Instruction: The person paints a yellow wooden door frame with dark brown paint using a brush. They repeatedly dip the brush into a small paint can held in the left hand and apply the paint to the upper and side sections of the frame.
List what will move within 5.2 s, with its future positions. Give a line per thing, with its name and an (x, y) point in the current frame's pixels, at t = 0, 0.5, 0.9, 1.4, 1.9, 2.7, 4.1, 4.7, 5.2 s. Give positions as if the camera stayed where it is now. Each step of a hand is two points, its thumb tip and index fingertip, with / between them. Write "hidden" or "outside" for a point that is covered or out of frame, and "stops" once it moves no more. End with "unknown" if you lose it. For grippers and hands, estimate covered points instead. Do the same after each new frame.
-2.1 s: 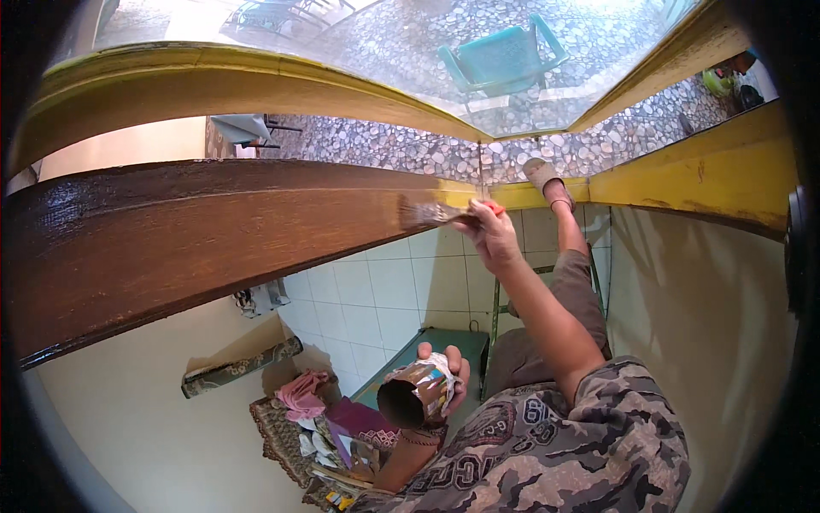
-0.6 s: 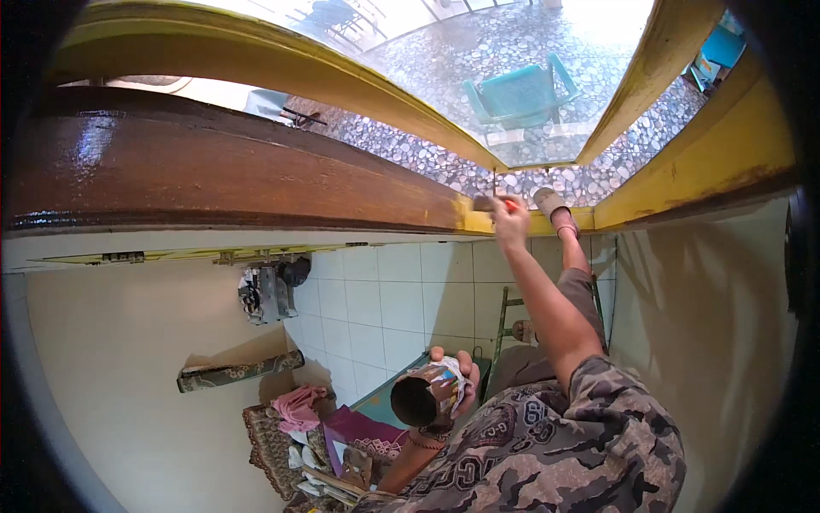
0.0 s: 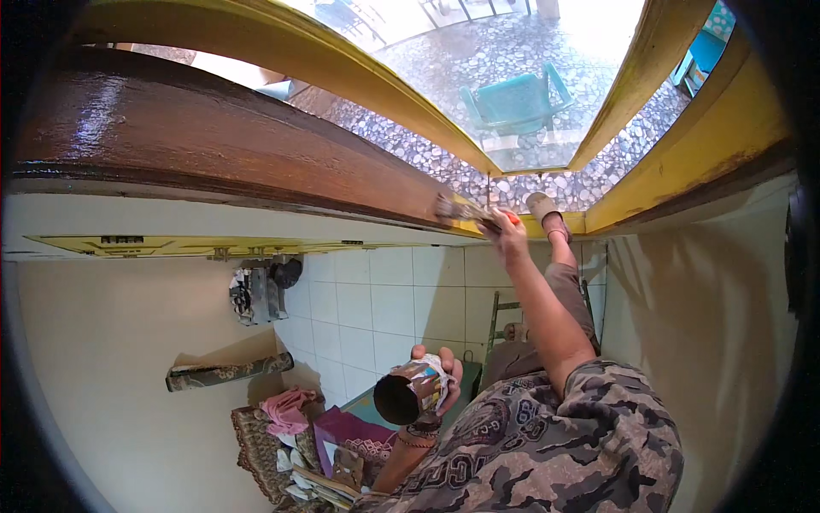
paintbrush with orange-tipped handle: (477, 213) (443, 182) (508, 222) (540, 193) (563, 234) (545, 255) (228, 493) outside outside
small paint can: (410, 391) (409, 397) (411, 388) (420, 365) (413, 365) (423, 362) (303, 417) stops
left hand: (402, 375)/(417, 353) (403, 379)/(415, 359) (401, 371)/(419, 351) (400, 354)/(420, 338) (392, 374)/(424, 344) (398, 365)/(433, 345) (287, 424)/(280, 402) (285, 429)/(280, 413) (285, 429)/(284, 412)
right hand: (496, 209)/(494, 207) (471, 171)/(466, 170) (508, 215)/(511, 217) (582, 189)/(570, 185) (602, 221)/(593, 224) (557, 229)/(561, 232) (240, 498)/(220, 495) outside outside

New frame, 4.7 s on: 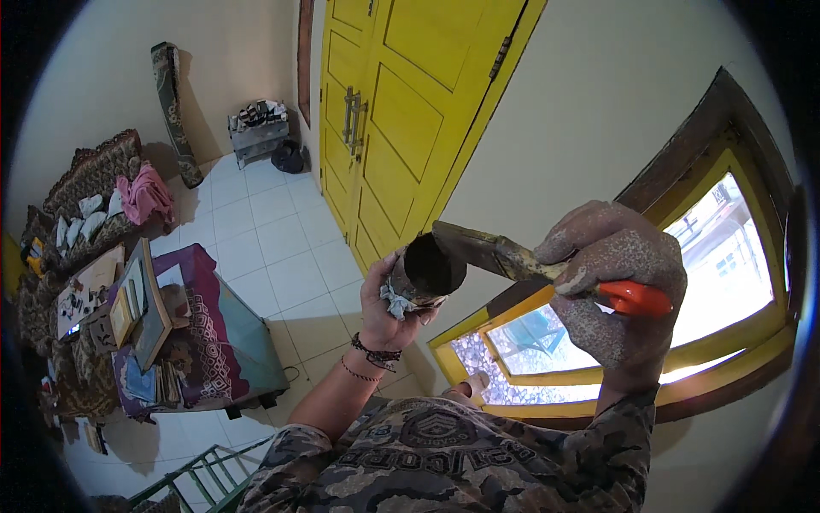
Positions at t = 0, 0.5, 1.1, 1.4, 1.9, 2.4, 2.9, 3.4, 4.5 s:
paintbrush with orange-tipped handle: (532, 267) (537, 271) (466, 275) (476, 283) (489, 274) (498, 294) (491, 289) (485, 279) (728, 173)
small paint can: (425, 273) (424, 274) (421, 279) (423, 283) (427, 285) (429, 279) (430, 275) (425, 277) (460, 318)
left hand: (387, 256)/(424, 251) (382, 254)/(426, 255) (384, 262)/(418, 257) (382, 265)/(417, 259) (381, 268)/(423, 264) (390, 261)/(426, 256) (391, 258)/(426, 255) (388, 259)/(417, 254) (444, 301)/(470, 310)
right hand: (549, 304)/(563, 283) (549, 307)/(563, 295) (483, 314)/(483, 299) (486, 319)/(493, 296) (495, 291)/(518, 277) (501, 314)/(522, 289) (496, 326)/(510, 300) (497, 334)/(504, 312) (720, 181)/(730, 184)

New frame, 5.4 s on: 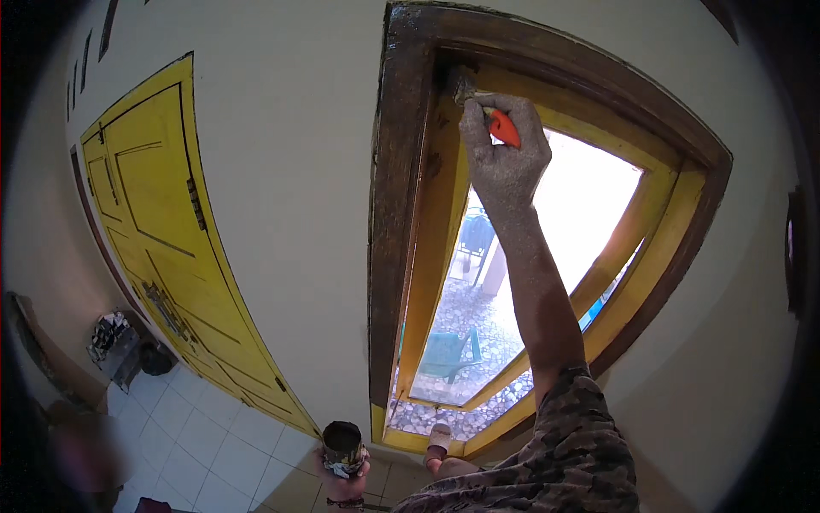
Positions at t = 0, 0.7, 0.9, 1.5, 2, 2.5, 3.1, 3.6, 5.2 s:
paintbrush with orange-tipped handle: (479, 105) (483, 94) (480, 87) (471, 106) (459, 102) (542, 101) (532, 88) (520, 140) (462, 208)
left hand: (315, 446)/(343, 438) (314, 445)/(342, 439) (315, 445)/(343, 439) (311, 450)/(341, 445) (314, 450)/(343, 448) (315, 450)/(344, 448) (332, 448)/(358, 446) (321, 447)/(349, 441) (320, 456)/(347, 449)
right hand: (468, 115)/(481, 106) (474, 96)/(482, 88) (471, 100)/(482, 90) (445, 126)/(464, 111) (445, 130)/(455, 119) (547, 113)/(549, 103) (540, 97)/(541, 89) (527, 145)/(529, 132) (475, 229)/(461, 217)

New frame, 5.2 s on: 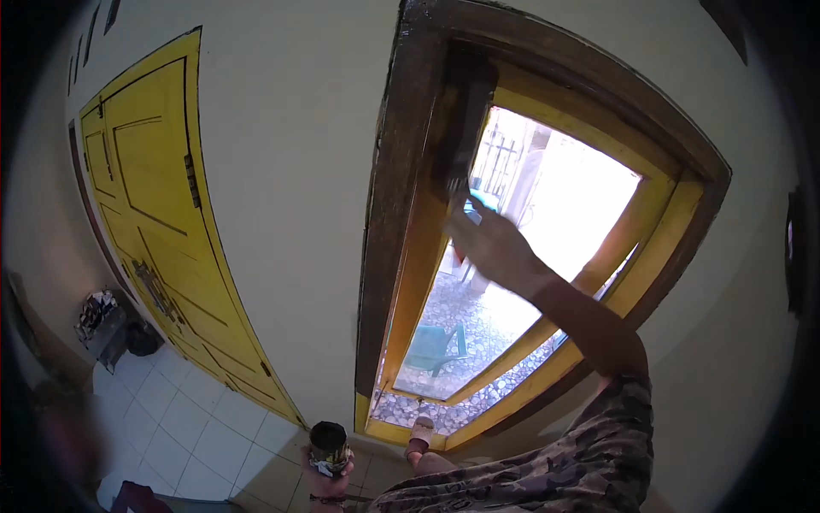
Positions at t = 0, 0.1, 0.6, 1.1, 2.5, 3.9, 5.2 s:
paintbrush with orange-tipped handle: (457, 199) (439, 232) (473, 117) (455, 161) (414, 314) (451, 240) (441, 272)
small paint can: (328, 448) (325, 447) (329, 449) (329, 447) (335, 459) (345, 445) (342, 450)
left hand: (303, 444)/(330, 437) (301, 443)/(329, 436) (302, 445)/(332, 439) (304, 443)/(333, 435) (313, 453)/(339, 448) (321, 439)/(349, 434) (313, 445)/(348, 440)
right hand: (469, 221)/(456, 207) (448, 250)/(439, 237) (481, 150)/(464, 126) (462, 198)/(449, 185) (426, 330)/(415, 319) (457, 264)/(450, 248) (440, 299)/(433, 283)

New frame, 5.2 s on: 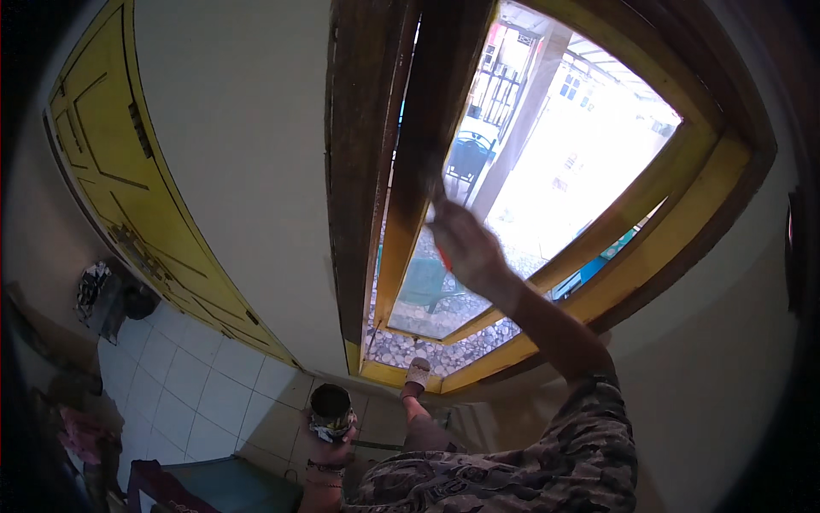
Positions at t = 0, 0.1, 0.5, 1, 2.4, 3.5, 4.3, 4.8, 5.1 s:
paintbrush with orange-tipped handle: (438, 208) (418, 261) (432, 202) (418, 221) (427, 254) (429, 235) (436, 242) (447, 176) (470, 136)
small paint can: (331, 410) (329, 412) (327, 414) (318, 421) (319, 421) (326, 414) (327, 414) (332, 404) (332, 406)
left hand: (300, 406)/(336, 398) (300, 407)/(335, 400) (298, 410)/(330, 402) (291, 418)/(321, 410) (289, 417)/(324, 409) (297, 409)/(332, 403) (300, 408)/(335, 402) (300, 400)/(337, 394) (302, 402)/(338, 394)
right hand: (437, 241)/(428, 221) (425, 275)/(414, 259) (427, 239)/(419, 222) (419, 242)/(410, 224) (424, 283)/(419, 275) (425, 272)/(423, 260) (430, 253)/(437, 244) (443, 194)/(446, 180) (469, 161)/(459, 142)

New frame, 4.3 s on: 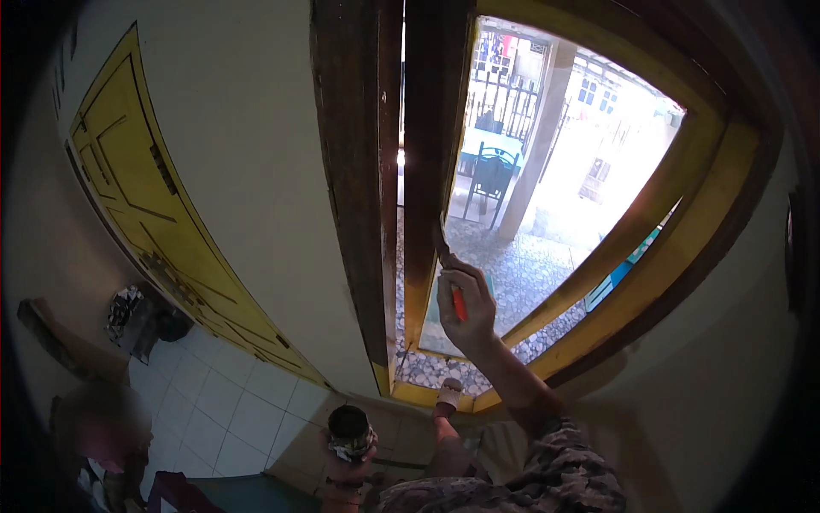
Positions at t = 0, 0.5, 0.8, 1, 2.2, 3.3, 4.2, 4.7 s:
paintbrush with orange-tipped handle: (447, 263) (446, 198) (461, 156) (435, 271) outside outside (229, 499) (245, 496)
small paint can: (350, 432) (355, 423) (356, 425) (350, 429) (263, 480) (249, 464) stops
left hand: (323, 425)/(357, 420) (324, 419)/(360, 413) (326, 420)/(361, 413) (323, 423)/(357, 416) (226, 488)/(229, 458) (225, 474)/(238, 455) (221, 482)/(233, 463) (223, 480)/(235, 456)
right hand: (442, 275)/(448, 266) (443, 216)/(445, 202) (464, 182)/(450, 165) (447, 291)/(441, 279) outside outside (274, 511)/(251, 510) (258, 502)/(249, 485)

